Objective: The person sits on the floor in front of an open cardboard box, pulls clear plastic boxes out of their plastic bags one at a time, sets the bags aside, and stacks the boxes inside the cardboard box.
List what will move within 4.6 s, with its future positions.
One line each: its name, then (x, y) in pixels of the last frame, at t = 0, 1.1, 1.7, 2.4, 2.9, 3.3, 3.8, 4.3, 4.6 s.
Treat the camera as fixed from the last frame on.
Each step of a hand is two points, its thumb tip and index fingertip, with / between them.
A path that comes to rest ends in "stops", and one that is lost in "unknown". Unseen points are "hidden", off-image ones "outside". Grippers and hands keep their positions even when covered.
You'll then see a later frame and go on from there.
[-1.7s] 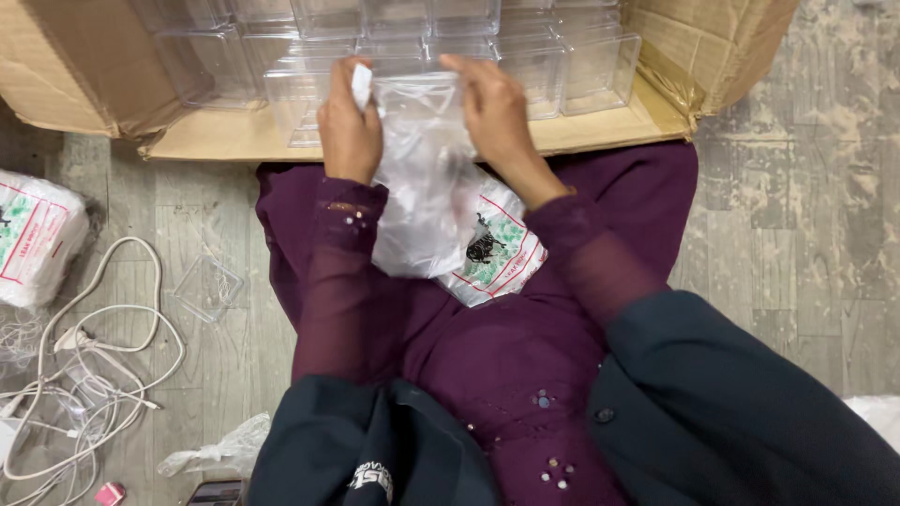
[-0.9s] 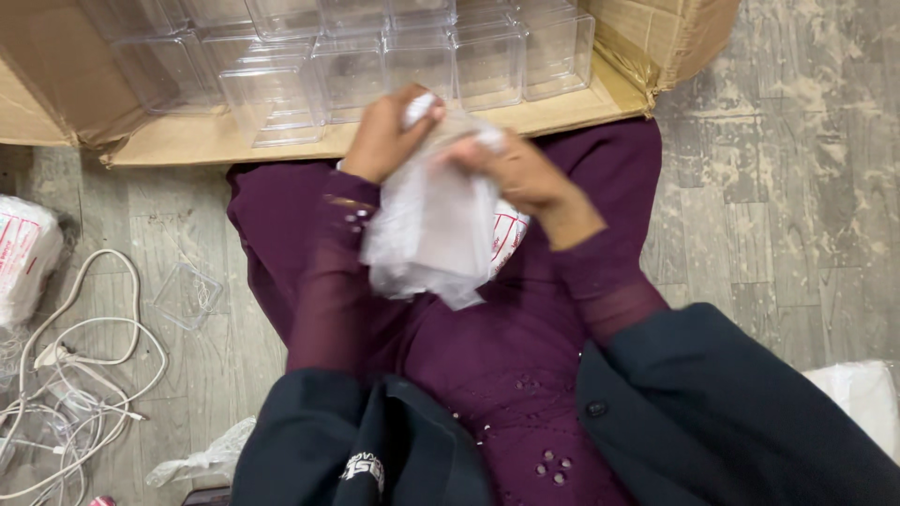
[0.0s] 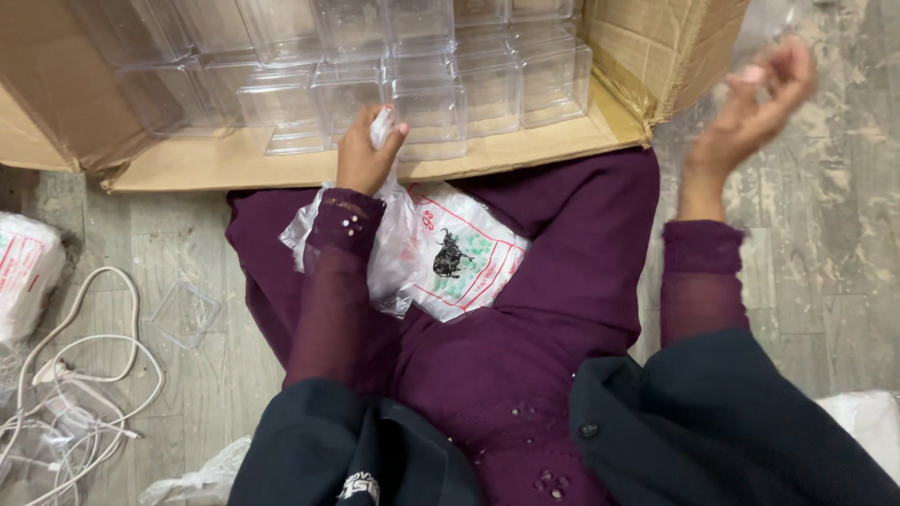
bunch of clear plastic bags: (382, 232) (411, 210) (434, 234) (392, 205) (444, 241) (475, 256) (487, 245) (483, 238) (466, 238)
clear plastic box: (491, 93) (491, 93) (491, 93) (494, 112) (516, 179) (544, 263) (667, 211) hidden hidden
clear plastic bag: hidden hidden (455, 185) (501, 158) (511, 210) (536, 252) (672, 209) hidden hidden
left hand: (405, 126)/(387, 106) (388, 118)/(428, 126) (432, 139)/(436, 144) (445, 105)/(451, 78) (470, 144)/(468, 140) (529, 144)/(524, 149) (504, 156)/(512, 155) (487, 153)/(499, 157) (473, 161)/(474, 156)
right hand: (747, 66)/(763, 44) (486, 126)/(484, 85) (475, 144)/(465, 134) (537, 86)/(517, 56) (553, 146)/(554, 140) (555, 209)/(526, 193) (691, 179)/(698, 188) (581, 151)/(575, 129) (502, 167)/(493, 163)

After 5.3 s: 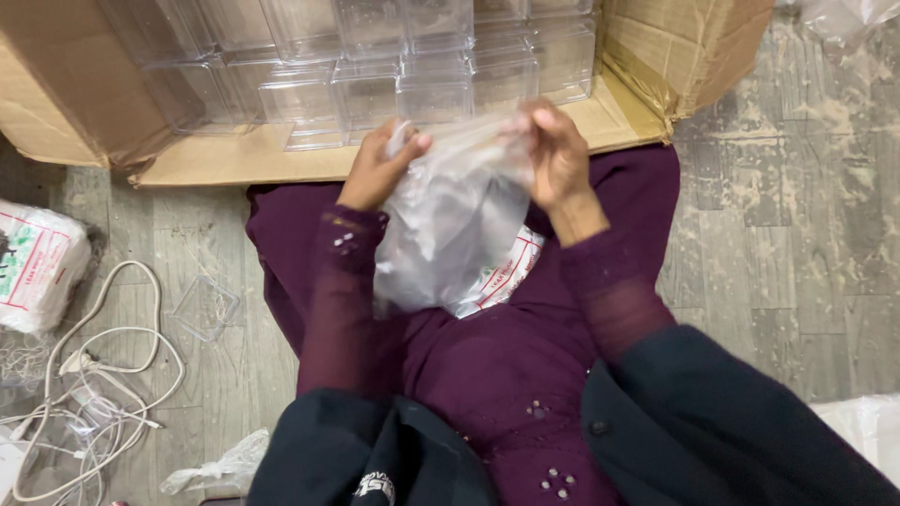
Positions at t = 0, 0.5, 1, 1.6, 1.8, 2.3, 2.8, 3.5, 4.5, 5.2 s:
bunch of clear plastic bags: (436, 239) (445, 231) (454, 253) (479, 240) (482, 237) (491, 236) (481, 241) (472, 249) (471, 216) (471, 217)
clear plastic box: (435, 93) (456, 120) (493, 173) (730, 191) (684, 216) hidden hidden hidden hidden hidden
clear plastic bag: (461, 190) (460, 154) (495, 180) (730, 182) (686, 215) (807, 47) (807, 47) (807, 47) hidden hidden
clear plastic bag: hidden hidden hidden hidden hidden hidden (505, 194) (495, 201) (514, 103) (512, 127)
left hand: (428, 140)/(414, 145) (413, 102)/(417, 97) (448, 149)/(450, 125) (487, 134)/(491, 143) (495, 144)/(501, 144) (502, 147)/(521, 152) (491, 154)/(483, 155) (471, 141)/(477, 160) (460, 113)/(467, 72) (465, 130)/(467, 73)
right hand: (532, 121)/(518, 122) (510, 88)/(499, 77) (538, 121)/(511, 128) (798, 183)/(777, 184) (727, 187)/(723, 192) (588, 157)/(588, 128) (538, 160)/(534, 154) (541, 130)/(526, 152) (537, 109)/(544, 66) (546, 90)/(543, 60)

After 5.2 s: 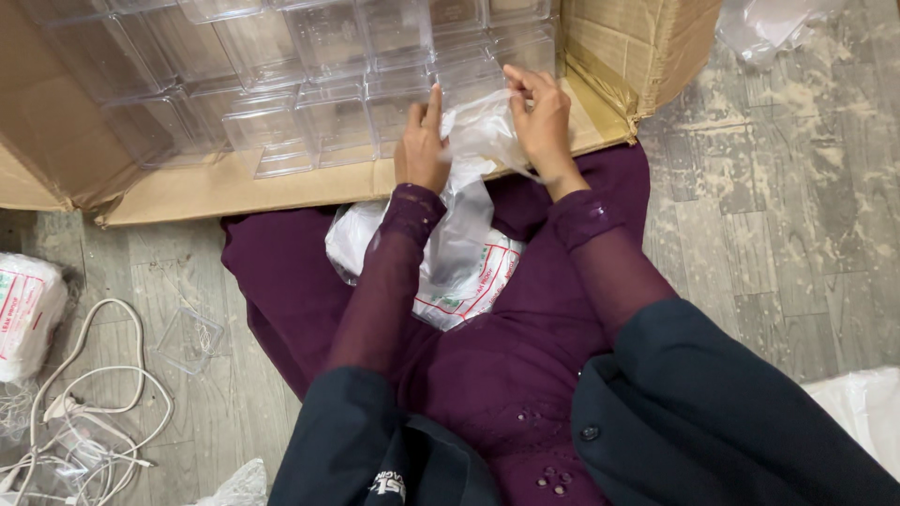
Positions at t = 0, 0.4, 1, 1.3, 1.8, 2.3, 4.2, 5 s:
bunch of clear plastic bags: (453, 225) (457, 228) (461, 224) (467, 218) (471, 203) (480, 214) (108, 225) (294, 184)
clear plastic box: (475, 96) (474, 97) (479, 103) (481, 101) (497, 93) (522, 114) hidden hidden
clear plastic bag: (485, 134) (487, 140) (476, 100) (465, 73) (493, 49) (546, 64) hidden hidden
clear plastic box: hidden hidden hidden hidden hidden hidden (401, 117) (403, 136)
left hand: (440, 139)/(435, 83) (444, 139)/(429, 78) (445, 133)/(446, 94) (449, 122)/(444, 102) (453, 90)/(455, 71) (469, 99)/(465, 91) (139, 202)/(141, 184) (380, 122)/(369, 99)
right hand: (515, 95)/(509, 66) (509, 96)/(505, 62) (516, 98)/(509, 63) (517, 88)/(517, 67) (530, 87)/(530, 84) (561, 87)/(573, 81) (435, 125)/(448, 59) (443, 125)/(441, 84)

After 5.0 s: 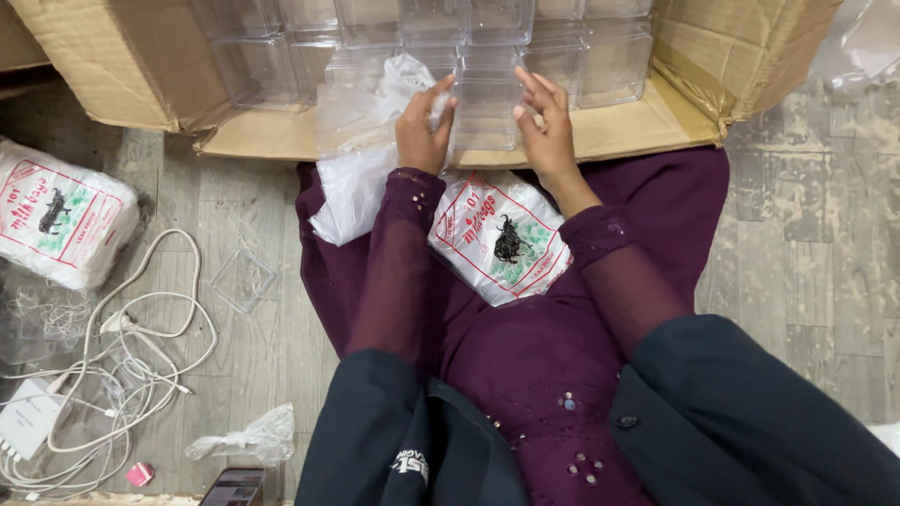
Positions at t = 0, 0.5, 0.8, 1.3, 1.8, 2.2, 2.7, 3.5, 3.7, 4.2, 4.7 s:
bunch of clear plastic bags: (363, 148) (363, 156) (365, 157) (401, 139) (438, 192) (452, 178) (398, 176) (405, 196) (421, 192) (450, 174) (456, 169)
clear plastic box: (488, 110) (494, 109) (494, 112) (499, 92) (499, 92) (499, 92) (496, 87) (515, 126) (558, 189) (780, 199) hidden
clear plastic bag: hidden hidden hidden hidden (475, 172) (538, 167) (508, 125) (529, 112) (552, 180) (778, 196) hidden
left hand: (455, 100)/(448, 76) (469, 110)/(457, 83) (468, 111)/(455, 95) (456, 118)/(463, 122) (432, 134)/(446, 129) (488, 137)/(486, 138) (453, 87)/(447, 64) (466, 121)/(461, 118) (507, 110)/(503, 106) (469, 108)/(477, 104) (461, 85)/(481, 100)
right hand: (515, 112)/(520, 72) (514, 108)/(528, 64) (510, 111)/(526, 66) (542, 74)/(549, 41) (538, 157)/(534, 172) (609, 74)/(583, 92) (540, 82)/(535, 71) (549, 114)/(545, 98) (581, 118)/(533, 130) (858, 206)/(832, 195) (740, 103)/(746, 89)

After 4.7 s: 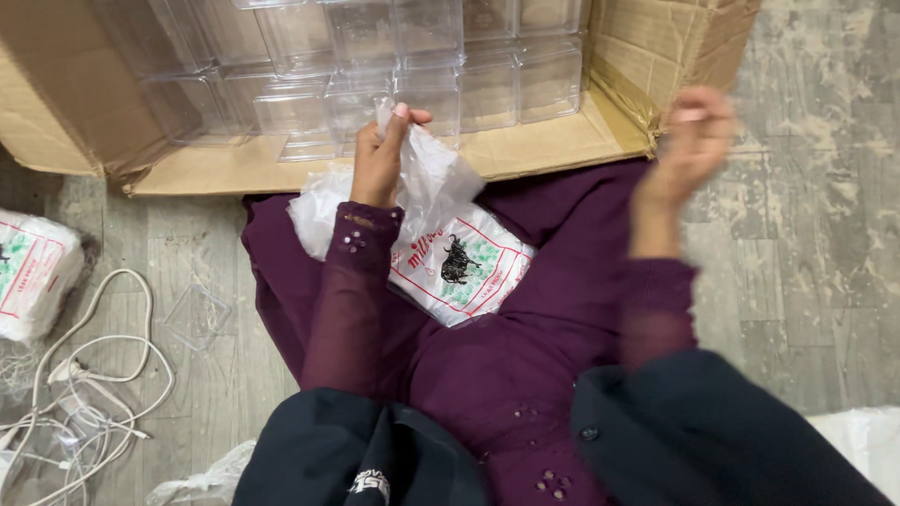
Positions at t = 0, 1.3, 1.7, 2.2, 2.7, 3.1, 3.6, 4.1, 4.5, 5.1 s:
bunch of clear plastic bags: (408, 190) (399, 204) (402, 196) (421, 236) (404, 241) (360, 167) (348, 170) (371, 222) (391, 223) (389, 233)
clear plastic box: (429, 101) (429, 101) (437, 116) (467, 166) (472, 258) (731, 209) hidden hidden hidden hidden
clear plastic bag: hidden (435, 147) (439, 151) (475, 198) (467, 246) (731, 206) hidden hidden hidden hidden
clear plastic box: hidden hidden hidden hidden hidden (547, 80) (547, 80) (553, 81) (438, 108) (449, 111)
clear plastic box: hidden (297, 118) (297, 118) (297, 118) (297, 118) (295, 106) (293, 112) (358, 112) (372, 117) (373, 119)
left hand: (403, 108)/(427, 120) (396, 120)/(393, 120) (402, 107)/(402, 78) (423, 150)/(426, 148) (452, 156)/(452, 150) (288, 143)/(255, 96) (278, 133)/(254, 97) (347, 146)/(317, 98) (372, 160)/(339, 126) (376, 164)/(360, 137)
right hand: (677, 110)/(682, 96) (501, 98)/(491, 109) (485, 106)/(462, 77) (505, 154)/(503, 148) (515, 197)/(490, 188) (800, 207)/(780, 198) (758, 72)/(774, 50) (564, 92)/(571, 45) (468, 119)/(467, 74) (558, 72)/(567, 33)

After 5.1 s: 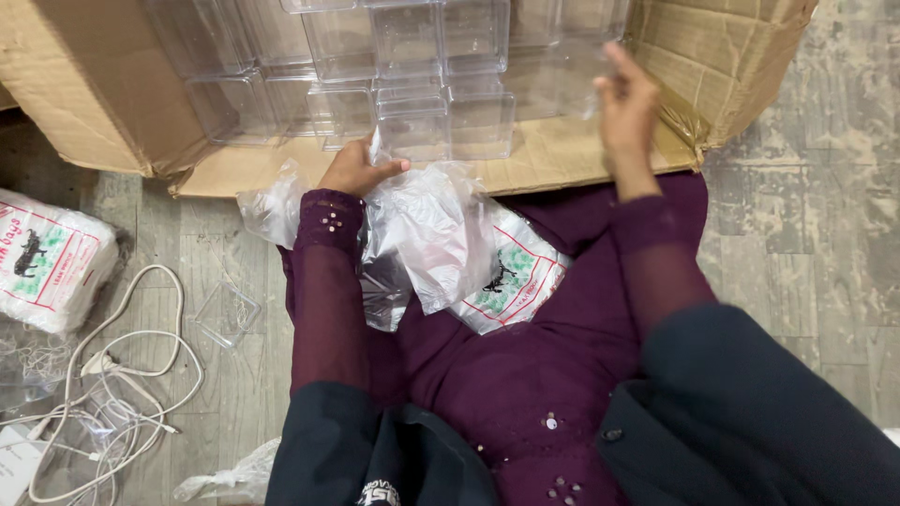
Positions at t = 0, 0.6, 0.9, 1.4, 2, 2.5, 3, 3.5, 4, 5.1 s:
bunch of clear plastic bags: (415, 236) (426, 236) (442, 224) (449, 255) (454, 244) (446, 241) (467, 266) (489, 245) (498, 237) (461, 256)
clear plastic box: (481, 124) (481, 124) (481, 124) (481, 124) (481, 124) (513, 131) (519, 190) (680, 219) (769, 119) (824, 61)
clear plastic bag: hidden hidden hidden (490, 200) (510, 188) (512, 164) (525, 205) (696, 207) (769, 118) (824, 61)
clear plastic box: (412, 124) (436, 122) stops
left hand: (405, 167)/(389, 139) (416, 155)/(380, 105) (464, 171)/(460, 132) (462, 165)/(470, 155) (451, 140)/(454, 151) (467, 119)/(465, 98) (474, 156)/(473, 154) (495, 143)/(505, 148) (503, 157)/(514, 157) (424, 170)/(428, 176)
right hand: (593, 80)/(605, 41) (556, 108)/(563, 74) (503, 145)/(486, 103) (518, 171)/(510, 169) (599, 146)/(584, 170) (561, 114)/(543, 94) (554, 148)/(540, 151) (715, 185)/(699, 183) (796, 157)/(800, 146) (548, 160)/(537, 180)

